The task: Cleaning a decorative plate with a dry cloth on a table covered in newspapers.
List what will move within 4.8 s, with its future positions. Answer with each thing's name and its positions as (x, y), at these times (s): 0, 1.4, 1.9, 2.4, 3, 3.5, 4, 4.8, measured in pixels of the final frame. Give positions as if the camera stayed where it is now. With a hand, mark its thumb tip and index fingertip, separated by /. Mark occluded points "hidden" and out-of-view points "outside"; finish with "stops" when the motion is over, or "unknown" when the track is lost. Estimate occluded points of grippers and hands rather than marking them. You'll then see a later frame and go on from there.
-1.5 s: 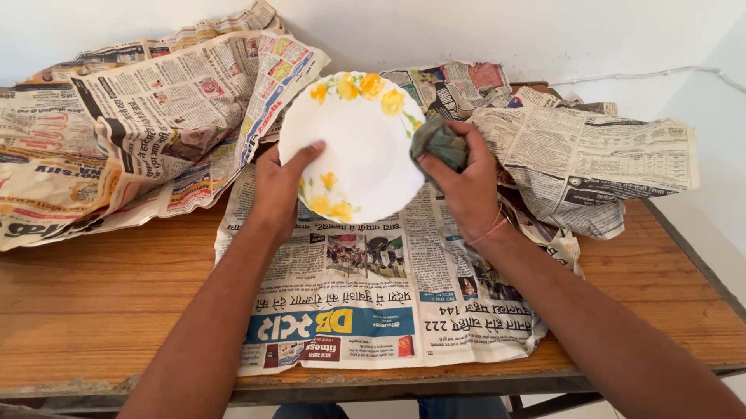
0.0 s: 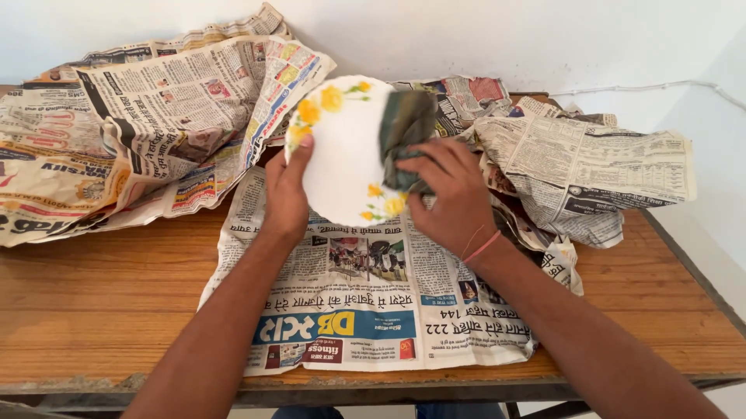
white plate with yellow flowers: (352, 151) (405, 188) (404, 191) (390, 177) (362, 157) (364, 158) (375, 169) (369, 171)
dark green cloth: (406, 137) (447, 129) (380, 140) (356, 166) (418, 149) (355, 226) (416, 165) (405, 175)
left hand: (309, 142)/(322, 147) (364, 161)/(380, 186) (344, 156)/(369, 185) (339, 153)/(358, 179) (302, 137)/(329, 165) (307, 139)/(328, 171) (324, 144)/(346, 176) (321, 144)/(341, 171)
right hand: (417, 188)/(405, 165) (438, 167)/(440, 126) (395, 196)/(384, 166) (364, 236)/(356, 205) (423, 183)/(425, 150) (369, 239)/(365, 224) (426, 182)/(420, 175) (417, 187)/(408, 169)

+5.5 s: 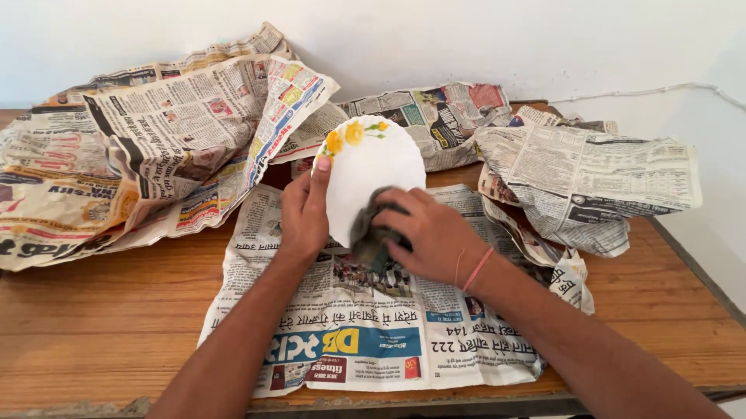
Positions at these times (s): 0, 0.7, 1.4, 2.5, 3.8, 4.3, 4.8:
white plate with yellow flowers: (369, 184) (375, 173) (345, 192) (370, 202) (357, 174) (356, 173) (369, 183)
dark green cloth: (378, 228) (451, 165) (394, 208) (413, 152) (364, 213) (392, 198) (428, 155)
left hand: (319, 161)/(338, 187) (325, 156)/(337, 164) (289, 151)/(322, 153) (328, 159)/(346, 157) (291, 144)/(305, 139) (289, 145)/(305, 139) (309, 150)/(325, 147)
right hand: (391, 246)/(380, 223) (436, 178)/(454, 152) (386, 243)/(378, 240) (426, 174)/(426, 146) (380, 229)/(370, 215) (375, 231)/(386, 209) (438, 182)/(417, 143)

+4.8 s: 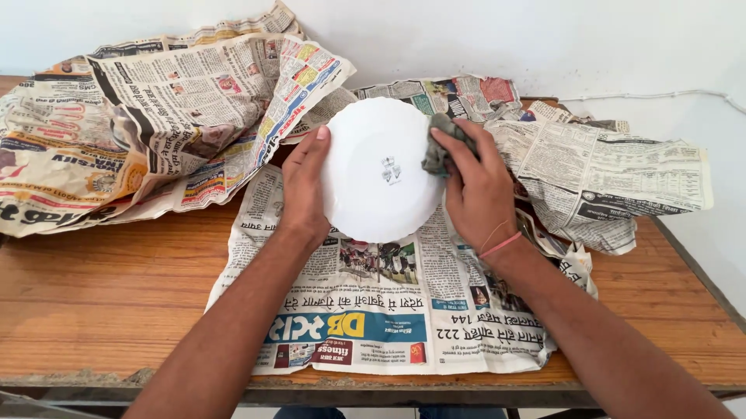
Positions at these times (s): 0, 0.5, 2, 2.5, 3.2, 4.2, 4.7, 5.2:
white plate with yellow flowers: (381, 170) (389, 177) (352, 154) (362, 154) (381, 163) (395, 179) stops
dark green cloth: (444, 144) (396, 174) (370, 213) (414, 188) (415, 185) (438, 147) (420, 153) (405, 163)
left hand: (323, 132)/(337, 131) (339, 136)/(355, 132) (293, 126)/(312, 128) (296, 123)/(319, 123) (318, 127)/(341, 130) (360, 138)/(385, 157) (354, 140)/(385, 165) (338, 130)/(378, 152)
right hand: (452, 173)/(434, 131) (399, 196)/(383, 172) (382, 236)/(363, 208) (410, 203)/(416, 180) (417, 202)/(412, 180) (445, 173)/(447, 117) (423, 183)/(412, 137) (410, 195)/(389, 154)

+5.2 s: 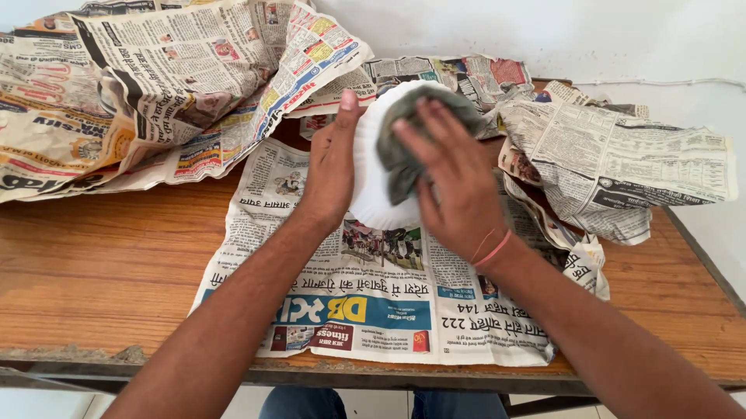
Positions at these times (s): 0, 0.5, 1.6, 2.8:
white plate with yellow flowers: (403, 155) (406, 154) (384, 140) (370, 157)
dark green cloth: (420, 137) (419, 136) (453, 135) (422, 191)
left hand: (348, 98)/(388, 125) (362, 108)/(392, 127) (324, 96)/(347, 106) (320, 130)/(350, 110)
right hand: (421, 173)/(404, 126) (421, 173)/(413, 123) (452, 144)/(465, 99) (429, 192)/(416, 166)

